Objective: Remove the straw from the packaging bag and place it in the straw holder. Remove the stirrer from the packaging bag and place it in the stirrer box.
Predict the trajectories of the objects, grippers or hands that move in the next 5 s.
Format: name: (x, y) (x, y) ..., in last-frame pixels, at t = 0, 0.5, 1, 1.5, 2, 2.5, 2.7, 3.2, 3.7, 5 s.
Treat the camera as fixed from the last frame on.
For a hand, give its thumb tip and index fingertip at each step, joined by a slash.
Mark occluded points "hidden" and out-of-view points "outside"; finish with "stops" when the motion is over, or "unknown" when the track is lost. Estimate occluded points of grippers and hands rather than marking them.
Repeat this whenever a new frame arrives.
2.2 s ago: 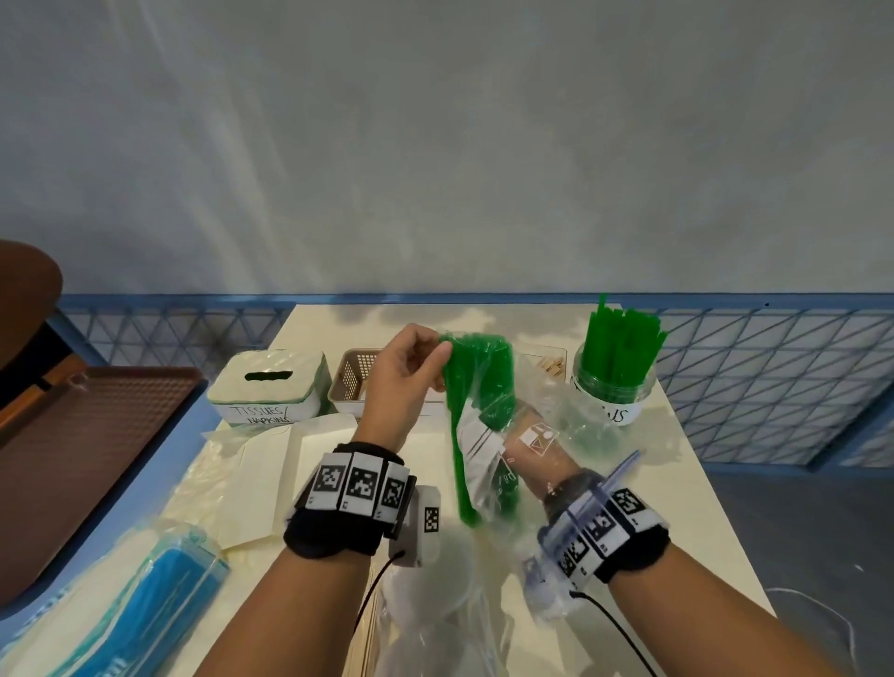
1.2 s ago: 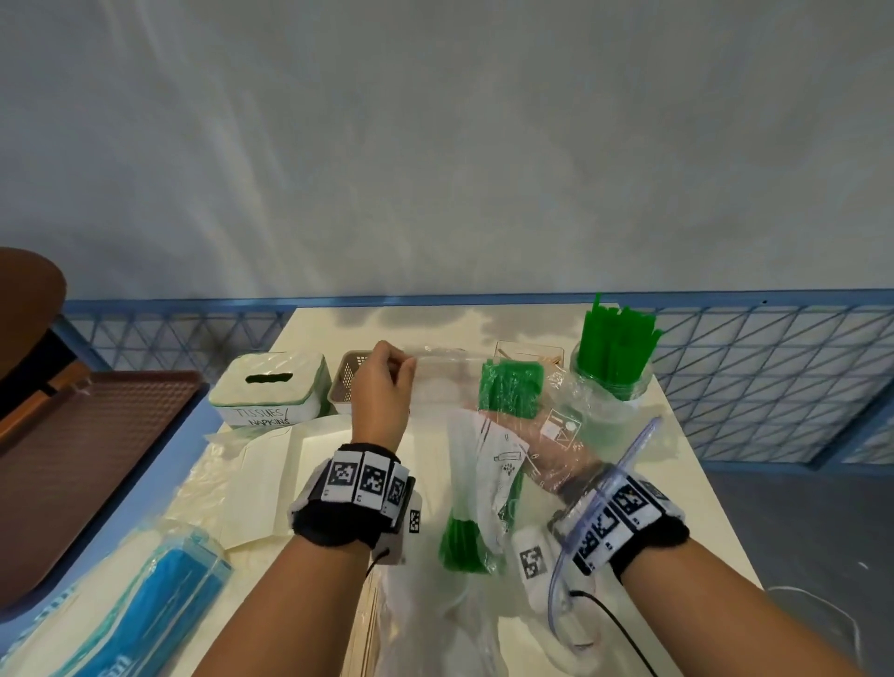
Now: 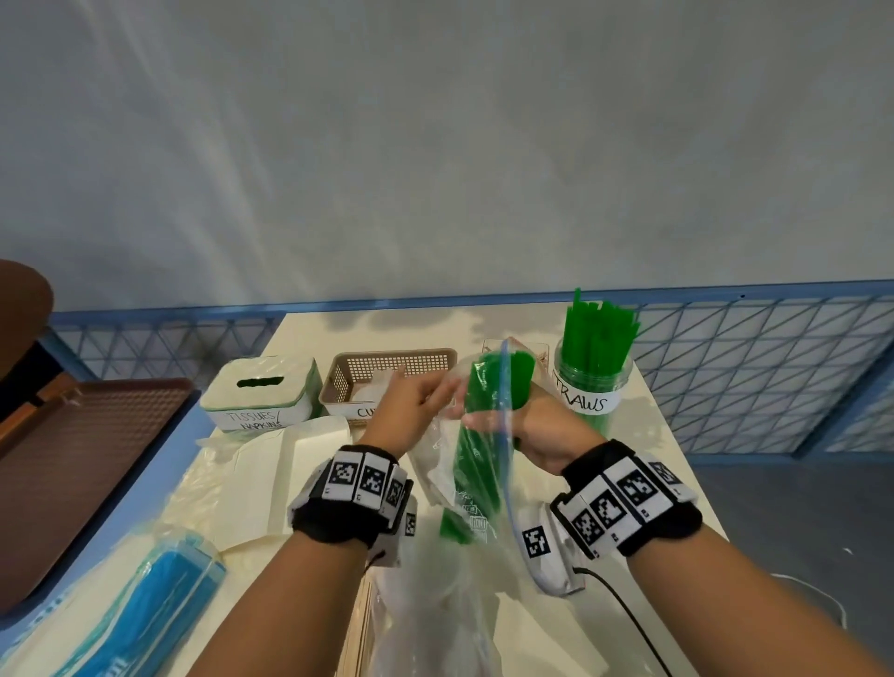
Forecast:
bunch of green straws: (485, 436) (549, 359) (643, 305) (652, 276) (691, 265) (661, 277) (642, 295) (606, 329) (591, 350) (588, 362)
clear zip bag with white label: (468, 461) (468, 474) (462, 459) (416, 443) (416, 443) (416, 443) (416, 443) (416, 443) (416, 443) (464, 486)
left hand: (452, 373)/(466, 388) (432, 435)/(429, 433) (411, 452)/(394, 453) (630, 373)/(595, 298) (625, 388)/(571, 297) (603, 377)/(568, 304) (601, 380)/(577, 314) (614, 377)/(587, 321) (601, 383)/(589, 331) (417, 421)/(375, 400)
right hand: (457, 425)/(452, 396) (547, 308)/(555, 294) (645, 245)/(667, 234) (624, 222)/(641, 205) (635, 275)/(655, 259) (620, 276)/(640, 266) (604, 292)/(619, 285) (576, 320)/(606, 291) (565, 356)/(618, 300) (527, 432)/(533, 400)

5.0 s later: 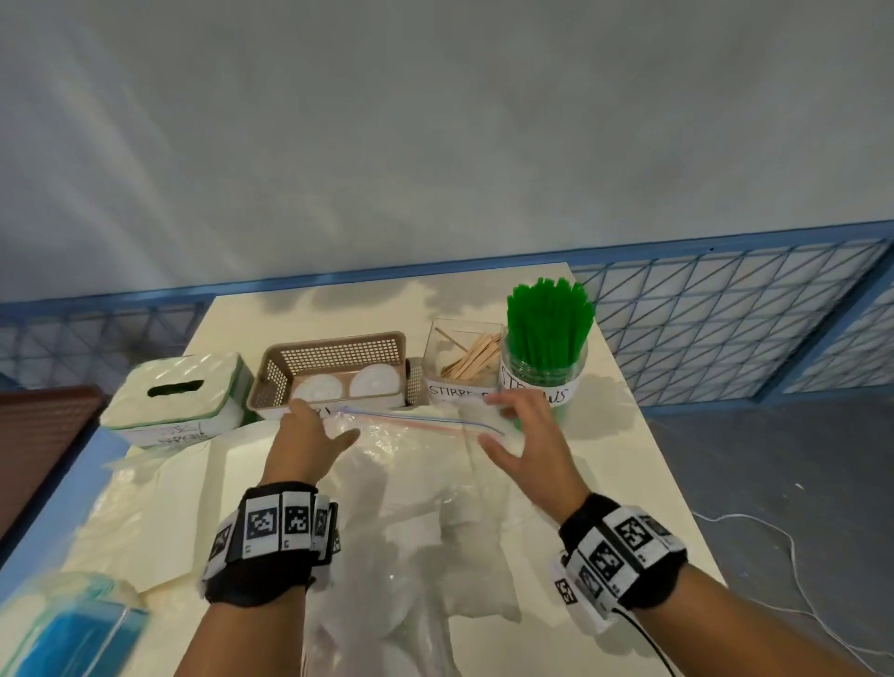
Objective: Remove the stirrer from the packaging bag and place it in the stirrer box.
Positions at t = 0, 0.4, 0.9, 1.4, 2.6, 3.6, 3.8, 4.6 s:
clear zip bag with white label: (415, 496) (394, 505) (399, 433) (527, 446) (551, 647) (533, 625) stops
left hand: (355, 430)/(306, 406) (337, 496)/(297, 477) (296, 397)/(290, 409) (377, 447)/(385, 455) outside/(484, 572) (498, 635)/(502, 567) (494, 617)/(483, 574) outside
right hand: (479, 438)/(485, 400) (454, 505)/(464, 448) (497, 436)/(514, 391) (666, 486)/(642, 500) (571, 652)/(590, 561) (546, 641)/(561, 569) (549, 640)/(563, 568) outside/(248, 649)

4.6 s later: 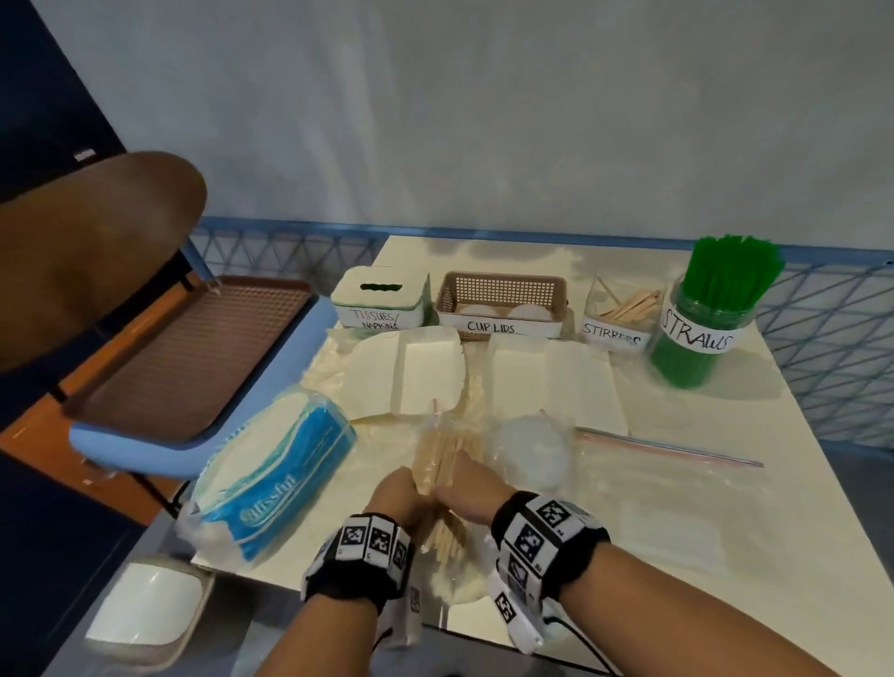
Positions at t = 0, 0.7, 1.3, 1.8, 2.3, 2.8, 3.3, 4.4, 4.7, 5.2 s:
zip bag of wooden stirrers: (444, 496) (530, 342) (692, 449) (683, 446) (678, 435) (696, 429) (690, 434) (667, 419) (681, 439) (667, 434)
left hand: (443, 500)/(429, 495) (533, 369)/(515, 349) (684, 442)/(659, 411) (661, 433)/(655, 428) (668, 417)/(643, 401) (699, 368)/(699, 365) (689, 369)/(686, 382) (667, 356)/(646, 372) (606, 359)/(612, 352) (626, 301)/(624, 299)
right hand: (420, 485)/(434, 470) (503, 339)/(543, 313) (682, 437)/(682, 413) (710, 315)/(713, 287) (731, 312)/(730, 302) (684, 359)/(689, 367) (679, 373)/(687, 374) (668, 375)/(685, 376) (750, 396)/(758, 392) (658, 411)/(659, 397)

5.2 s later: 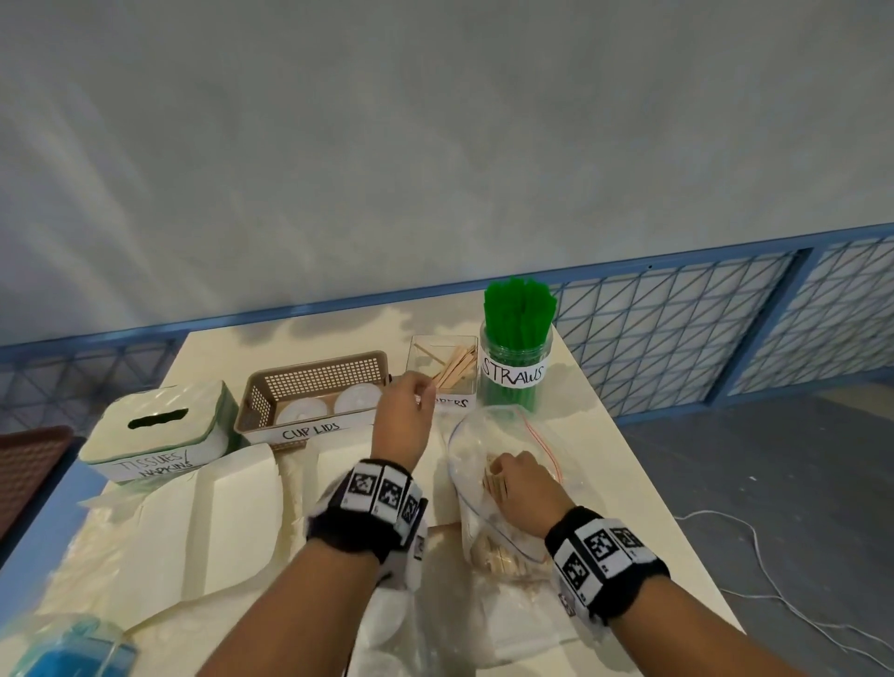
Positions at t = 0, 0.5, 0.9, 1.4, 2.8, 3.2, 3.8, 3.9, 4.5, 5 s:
zip bag of wooden stirrers: (506, 510) (504, 507) (504, 507) (489, 523) (485, 512) (486, 508) (483, 517) (482, 517) (473, 522) (464, 509)
bunch of wooden stirrers: hidden hidden hidden (469, 501) (472, 480) (475, 478) (470, 488) (470, 483) (468, 485) (510, 424)
left hand: (428, 383)/(429, 378) (420, 386)/(429, 381) (464, 366)/(454, 351) (427, 494)/(447, 454) (433, 478)/(442, 420) (431, 476)/(443, 413) (421, 461)/(441, 419) (412, 466)/(431, 426) (401, 453)/(407, 438) (424, 466)/(421, 441)
right hand: (491, 488)/(492, 467) (497, 500)/(490, 447) (483, 503)/(479, 458) (460, 527)/(499, 463) (459, 498)/(470, 479) (463, 498)/(473, 482) (451, 491)/(455, 488) (453, 499)/(453, 477) (450, 502)/(453, 489) (483, 405)/(484, 410)

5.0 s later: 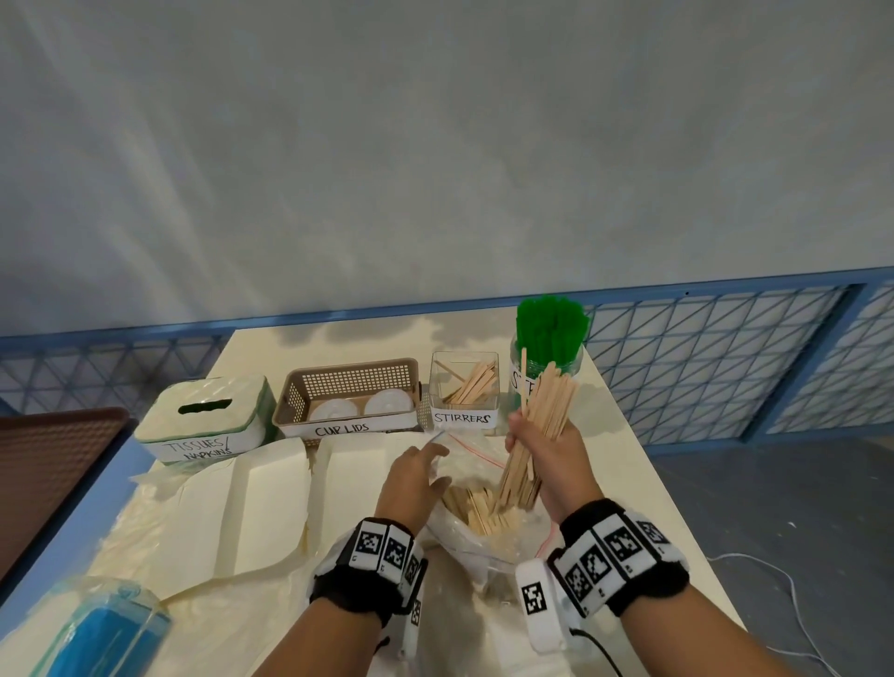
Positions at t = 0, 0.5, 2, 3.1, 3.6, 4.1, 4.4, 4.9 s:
bunch of wooden stirrers: (536, 436) (493, 392) (462, 367) (454, 366) (455, 365) (451, 381) stops
left hand: (448, 472)/(447, 447) (458, 405)/(508, 462) (447, 413)/(433, 358) (456, 380)/(439, 312) (449, 341)/(452, 329) (448, 428)/(418, 393) (436, 492)/(401, 451) (451, 468)/(417, 437)
right hand: (511, 415)/(511, 420) (456, 374)/(465, 363) (437, 361)/(450, 364) (441, 393)/(448, 379) (438, 394)/(453, 377) (455, 396)/(460, 380) (471, 526)/(482, 498) (475, 518)/(489, 498)

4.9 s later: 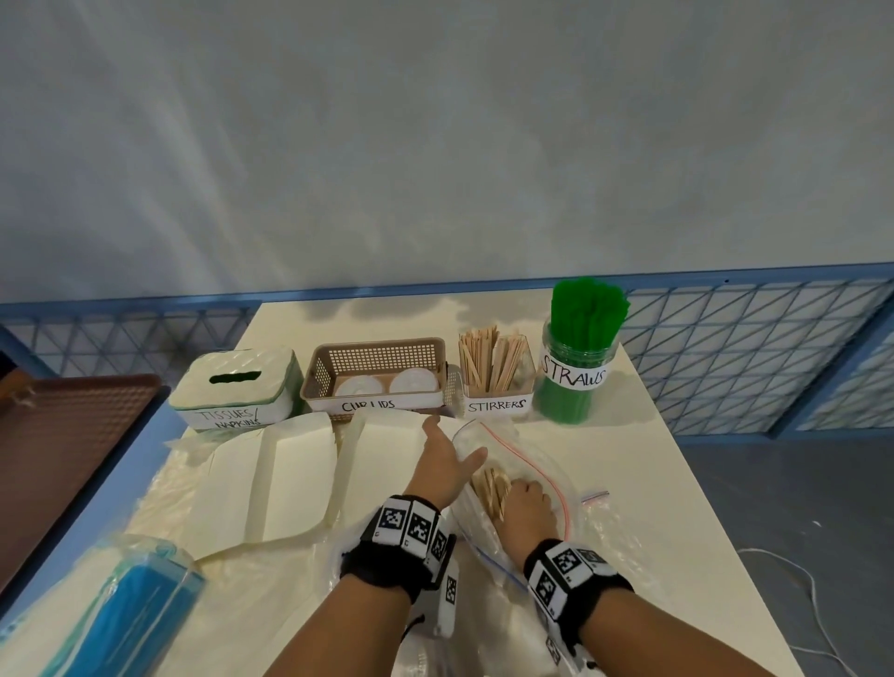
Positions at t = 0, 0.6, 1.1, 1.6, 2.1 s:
zip bag of wooden stirrers: (510, 514) (517, 515) (505, 516) (497, 518) (478, 501)
bunch of wooden stirrers: (492, 493) (492, 504) (484, 502) (486, 486) (534, 447)
left hand: (479, 450)/(444, 417) (490, 472)/(491, 455) (447, 468)/(482, 450) (424, 464)/(460, 436) (413, 468)/(443, 444)
right hand: (500, 501)/(514, 482) (496, 516)/(507, 493) (489, 517)/(497, 494) (479, 506)/(476, 486) (508, 442)/(506, 442)

